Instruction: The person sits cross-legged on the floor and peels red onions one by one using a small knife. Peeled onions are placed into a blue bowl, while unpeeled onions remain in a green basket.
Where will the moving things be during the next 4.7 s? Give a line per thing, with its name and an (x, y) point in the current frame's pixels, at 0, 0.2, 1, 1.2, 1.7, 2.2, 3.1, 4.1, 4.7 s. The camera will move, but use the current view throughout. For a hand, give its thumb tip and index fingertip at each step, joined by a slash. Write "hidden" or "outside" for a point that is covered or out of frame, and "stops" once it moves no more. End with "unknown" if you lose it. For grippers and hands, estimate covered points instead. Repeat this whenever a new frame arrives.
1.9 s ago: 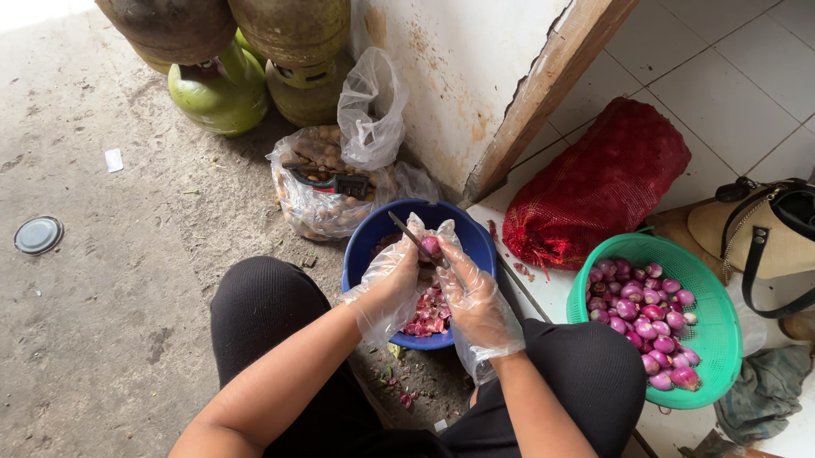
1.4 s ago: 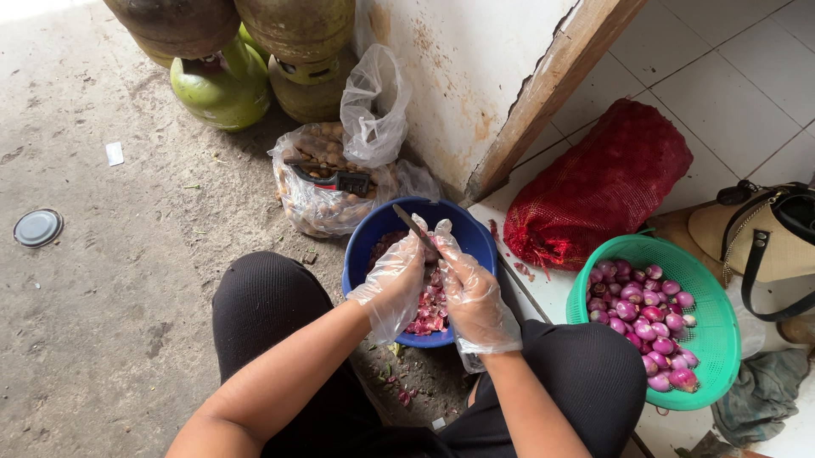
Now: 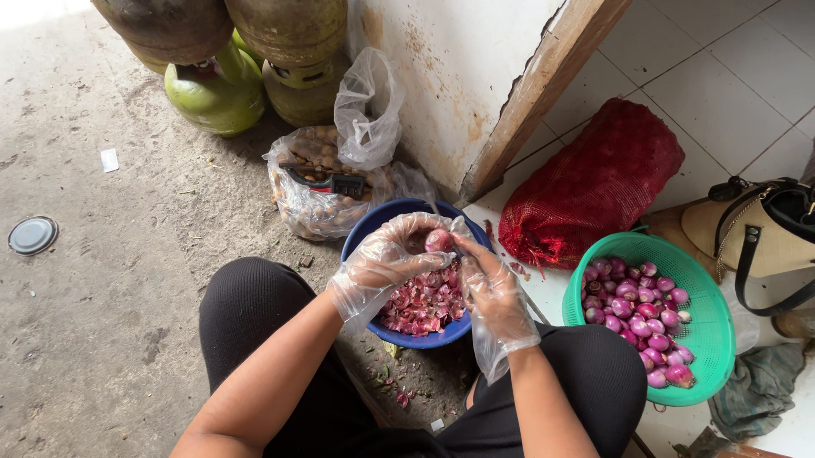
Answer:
small knife: (446, 229) (436, 238) (431, 241) (446, 245) (439, 235) (439, 238) hidden (431, 242) hidden
left hand: (440, 263)/(445, 230) (438, 265)/(447, 234) (433, 264)/(442, 242) (436, 267)/(445, 244) (439, 274)/(443, 253) (445, 270)/(454, 245) (435, 261)/(444, 225) (439, 264)/(447, 235) (436, 261)/(448, 228)
right hand: (465, 266)/(456, 241) (458, 270)/(451, 244) (457, 275)/(446, 244) (457, 274)/(449, 247) (460, 270)/(450, 244) (461, 271)/(452, 246) (470, 275)/(465, 237) (456, 274)/(448, 244) (473, 268)/(473, 232)

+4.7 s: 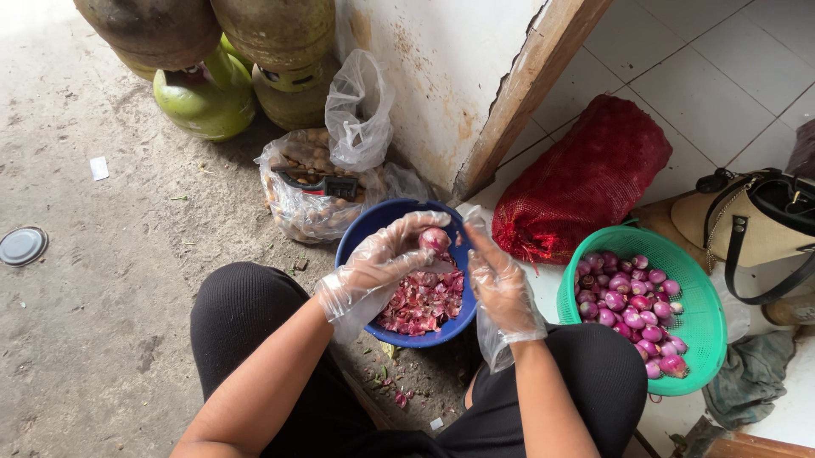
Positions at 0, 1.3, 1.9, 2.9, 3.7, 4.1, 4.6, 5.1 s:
small knife: hidden (453, 223) (451, 231) hidden (447, 230) (447, 230) (448, 233) (440, 236)
red onion: (434, 240) (440, 246) (438, 249) (432, 241) (441, 242) (443, 249) (438, 257) (431, 253)
left hand: (429, 257)/(440, 224) (435, 252)/(447, 234) (437, 268)/(448, 237) (431, 253)/(440, 227) (431, 244)/(445, 242) (439, 248)/(451, 249) (437, 256)/(445, 251) (435, 269)/(439, 241)
right hand: (467, 264)/(466, 229) (470, 258)/(461, 234) (466, 262)/(458, 238) (475, 268)/(473, 239) (466, 270)/(456, 240) (462, 267)/(454, 241) (466, 269)/(456, 244) (478, 268)/(477, 234)

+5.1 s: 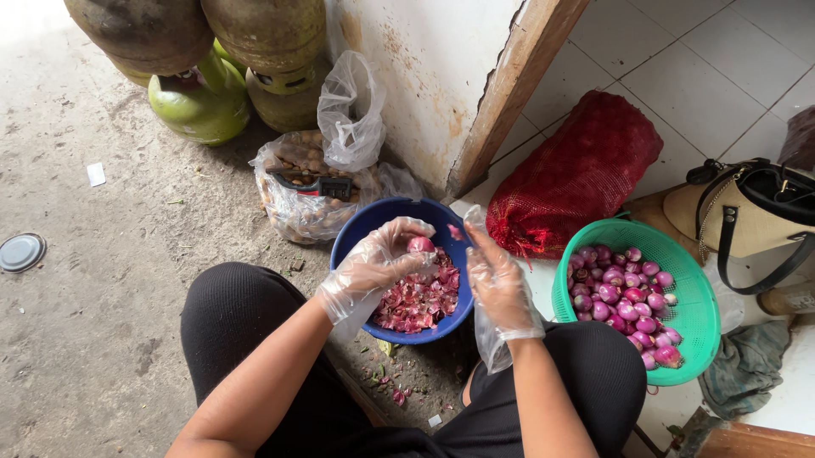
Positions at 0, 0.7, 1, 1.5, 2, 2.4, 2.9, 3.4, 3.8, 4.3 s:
small knife: (430, 230) (420, 234) (436, 227) (421, 242) (420, 240) (424, 239) (454, 221) (433, 231) (437, 256) hidden
red onion: (420, 247) (416, 246) (422, 248) (425, 249) (424, 250) (425, 249) (429, 248) (401, 225) hidden hidden
left hand: (425, 263)/(428, 235) (425, 264)/(425, 240) (431, 271)/(432, 240) (427, 267)/(431, 240) (428, 267)/(430, 248) (425, 264)/(430, 242) (424, 266)/(431, 236) (405, 234)/(400, 216) (602, 264)/(588, 234) (527, 231)/(516, 243)
right hand: (468, 262)/(466, 228) (441, 266)/(431, 243) (456, 261)/(448, 235) (448, 274)/(443, 243) (447, 271)/(437, 249) (450, 273)/(441, 244) (468, 260)/(464, 232) (453, 265)/(455, 259) (455, 277)/(455, 263) (485, 295)/(471, 295)

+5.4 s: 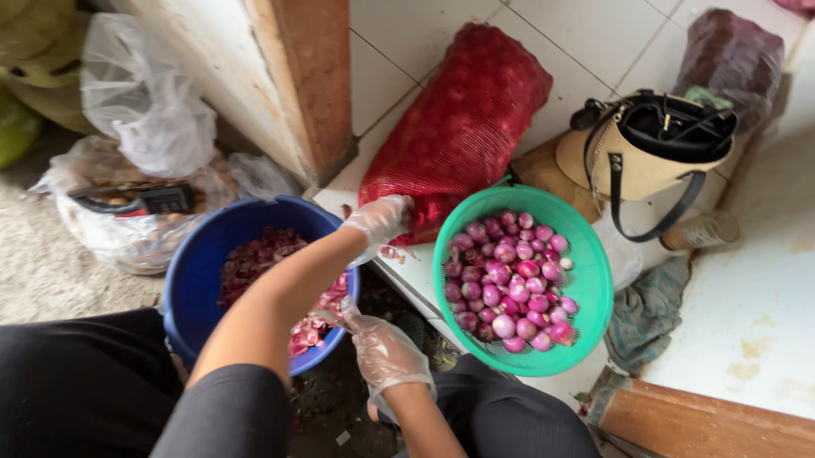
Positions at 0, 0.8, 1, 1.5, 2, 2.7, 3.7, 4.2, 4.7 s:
small knife: hidden (247, 260) (185, 280) (128, 298) (144, 271) (164, 245) (158, 252) (227, 229) (211, 258)
red onion: hidden (189, 291) (185, 300) (135, 300) (128, 305) (118, 311) (171, 285) (188, 278) (147, 293)
left hand: (418, 221)/(426, 210) (154, 274)/(178, 276) (160, 295)/(189, 292) (119, 305)/(147, 284) (93, 300)/(136, 292) (103, 307)/(134, 296) (148, 277)/(179, 292) (159, 251)/(199, 272) (114, 247)/(156, 285)
right hand: (352, 311)/(343, 324) (285, 304)/(274, 273) (225, 328)/(218, 290) (167, 332)/(152, 289) (173, 313)/(166, 289) (186, 294)/(183, 277) (190, 300)/(195, 298) (246, 267)/(245, 263) (246, 294)/(244, 290)

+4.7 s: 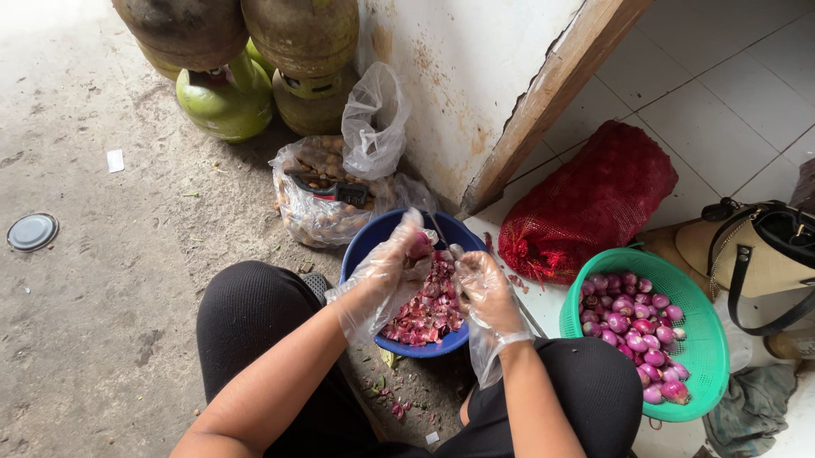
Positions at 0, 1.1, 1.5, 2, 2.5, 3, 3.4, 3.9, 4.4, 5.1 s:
small knife: (442, 237) (417, 240) (426, 235) (417, 244) (427, 238) (449, 220) (433, 239) (409, 247) (415, 243) (454, 224)
red onion: (418, 244) (428, 252) (425, 252) (421, 253) (428, 261) (440, 256) (432, 248) (422, 246) (429, 249) (440, 254)
left hand: (414, 208)/(421, 242) (415, 236)/(429, 266) (419, 237)/(441, 261) (424, 236)/(416, 260) (419, 235)/(435, 263) (426, 234)/(432, 271) (418, 229)/(438, 248) (414, 233)/(425, 258) (415, 233)/(430, 254) (426, 228)/(439, 258)
right hand: (459, 269)/(457, 266) (433, 266)/(437, 253) (435, 262)/(440, 262) (436, 272)/(434, 246) (437, 265)/(439, 262) (454, 251)/(450, 262) (440, 265)/(437, 257) (437, 276)/(436, 243) (432, 267)/(432, 254) (464, 256)/(462, 266)

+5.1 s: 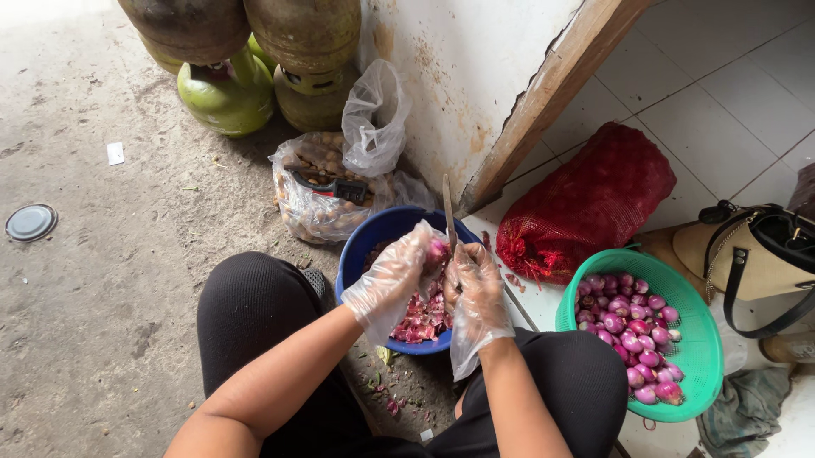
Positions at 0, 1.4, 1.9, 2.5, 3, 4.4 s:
left hand: (423, 224)/(435, 255) (436, 257)/(441, 229) (438, 258)/(441, 228) (437, 259)/(438, 230) (433, 239)/(442, 218) (438, 258)/(448, 230)
right hand: (461, 253)/(458, 264) (454, 269)/(450, 242) (455, 268)/(451, 241) (454, 262)/(449, 238) (467, 253)/(462, 235) (466, 255)/(461, 238)

